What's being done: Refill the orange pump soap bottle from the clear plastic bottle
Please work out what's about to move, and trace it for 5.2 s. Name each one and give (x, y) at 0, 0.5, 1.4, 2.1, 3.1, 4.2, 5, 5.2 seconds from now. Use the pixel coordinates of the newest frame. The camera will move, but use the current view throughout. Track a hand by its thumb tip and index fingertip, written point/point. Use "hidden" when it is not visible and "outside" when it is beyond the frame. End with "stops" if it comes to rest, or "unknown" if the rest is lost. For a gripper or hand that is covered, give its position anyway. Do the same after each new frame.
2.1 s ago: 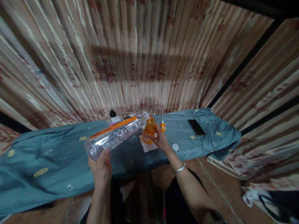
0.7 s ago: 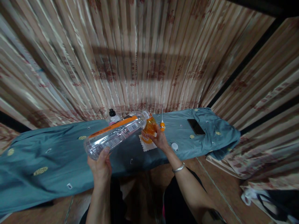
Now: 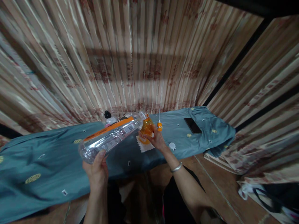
left hand: (106, 147)/(97, 140) (107, 147)/(98, 139) (107, 147)/(97, 139) (107, 147)/(97, 138) (107, 148)/(92, 136) (108, 148)/(90, 137) (107, 147)/(92, 137) (108, 148)/(88, 138)

